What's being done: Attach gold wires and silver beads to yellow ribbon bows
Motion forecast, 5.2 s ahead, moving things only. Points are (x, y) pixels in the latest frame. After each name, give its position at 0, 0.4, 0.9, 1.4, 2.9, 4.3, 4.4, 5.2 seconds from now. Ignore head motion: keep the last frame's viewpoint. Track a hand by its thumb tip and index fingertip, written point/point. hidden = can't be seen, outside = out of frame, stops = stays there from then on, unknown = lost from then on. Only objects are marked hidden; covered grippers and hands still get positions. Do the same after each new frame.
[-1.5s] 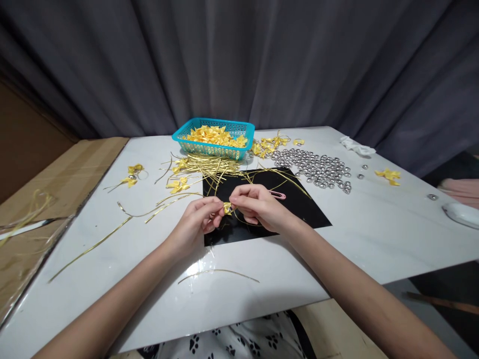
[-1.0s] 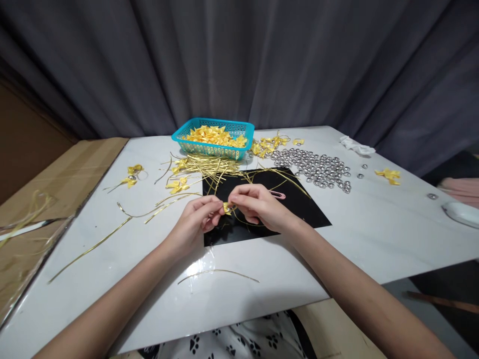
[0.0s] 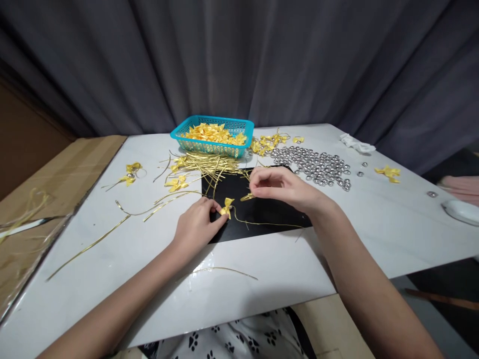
thin gold wire strand: (258, 223) (240, 213) (233, 220) stops
left hand: (226, 213)/(220, 215) (230, 209)/(224, 207) (227, 206)/(225, 207) (227, 208)/(226, 209) (233, 215)/(227, 211) (231, 217)/(224, 214) (230, 218)/(224, 215) (230, 213)/(226, 202)
right hand: (250, 193)/(255, 197) (233, 206)/(236, 210) (229, 205)/(231, 209) (226, 208)/(227, 212) (233, 209)/(234, 214) (230, 210)/(230, 215) (231, 212)/(230, 216) (233, 211)/(234, 214)

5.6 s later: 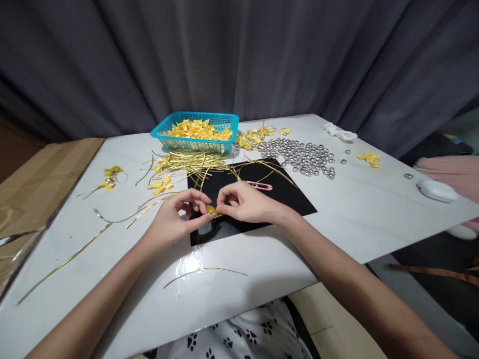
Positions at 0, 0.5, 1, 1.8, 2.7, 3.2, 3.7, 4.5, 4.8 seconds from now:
left hand: (214, 212)/(209, 203) (216, 211)/(213, 208) (216, 210)/(209, 209) (208, 209)/(199, 211) (209, 202)/(208, 209) (206, 205)/(208, 212) (211, 208)/(207, 216) (215, 212)/(210, 218) (214, 212)/(210, 217)
right hand: (218, 210)/(220, 213) (218, 208)/(219, 212) (218, 206)/(219, 212) (211, 211)/(217, 206) (211, 207)/(214, 208) (212, 212)/(213, 212) (211, 209)/(211, 210) (212, 213)/(212, 213) (213, 208)/(211, 204)

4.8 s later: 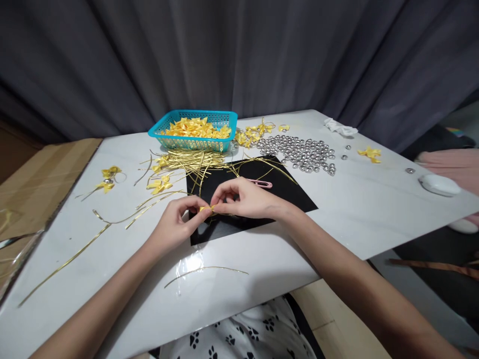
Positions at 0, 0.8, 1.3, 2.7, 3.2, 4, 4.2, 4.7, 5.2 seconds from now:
yellow ribbon bow with silver bead: (206, 209) (208, 205) (217, 219) (182, 180) (183, 182) (202, 195) (202, 195) stops
thin gold wire strand: (219, 214) (218, 200) (220, 210) (205, 207) (207, 220) (202, 233) (205, 230) (202, 235) (205, 234)
left hand: (213, 210)/(210, 216) (206, 206)/(199, 217) (215, 221)/(208, 230) (183, 185)/(182, 189) (182, 185)/(181, 189) (199, 197)/(195, 206) stops
right hand: (213, 207)/(211, 203) (222, 195)/(221, 202) (222, 200)/(224, 208) (238, 231)/(225, 231) (266, 264)/(259, 266) (214, 253)/(208, 258) (213, 208)/(205, 210) (218, 209)/(211, 212) (218, 209)/(210, 213)

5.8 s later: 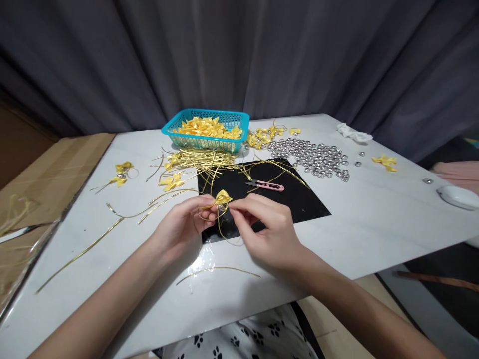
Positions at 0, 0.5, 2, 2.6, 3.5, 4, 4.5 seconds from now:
left hand: (217, 199)/(212, 204) (217, 199)/(212, 205) (215, 202)/(207, 210) (213, 202)/(205, 208) (218, 209)/(208, 213) (220, 206)/(213, 218) (220, 206)/(214, 219)

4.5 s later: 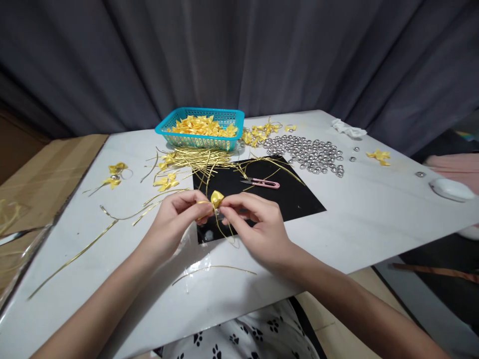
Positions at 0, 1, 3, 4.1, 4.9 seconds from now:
yellow ribbon bow with silver bead: (216, 200) (206, 208) (214, 201) (220, 198) (220, 198)
thin gold wire strand: (223, 234) (223, 233) (287, 176) (228, 208) (227, 209)
left hand: (213, 205)/(207, 218) (221, 207)/(212, 219) (215, 201)/(212, 210) (218, 201)/(220, 205) (216, 201)/(219, 206)
right hand: (223, 210)/(217, 211) (219, 199)/(218, 207) unknown

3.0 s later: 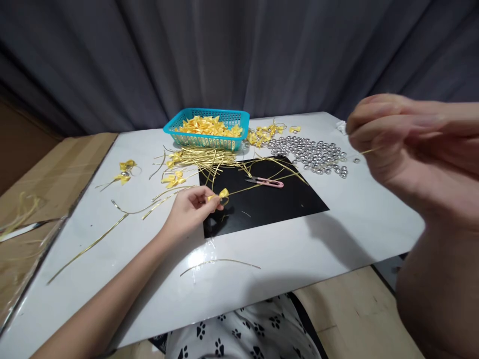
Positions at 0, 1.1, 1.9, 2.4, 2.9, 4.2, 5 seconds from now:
thin gold wire strand: (292, 175) (235, 204) stops
left hand: (222, 197)/(218, 206) (225, 196)/(228, 200) (224, 197)/(227, 201) (226, 196)/(228, 204) stops

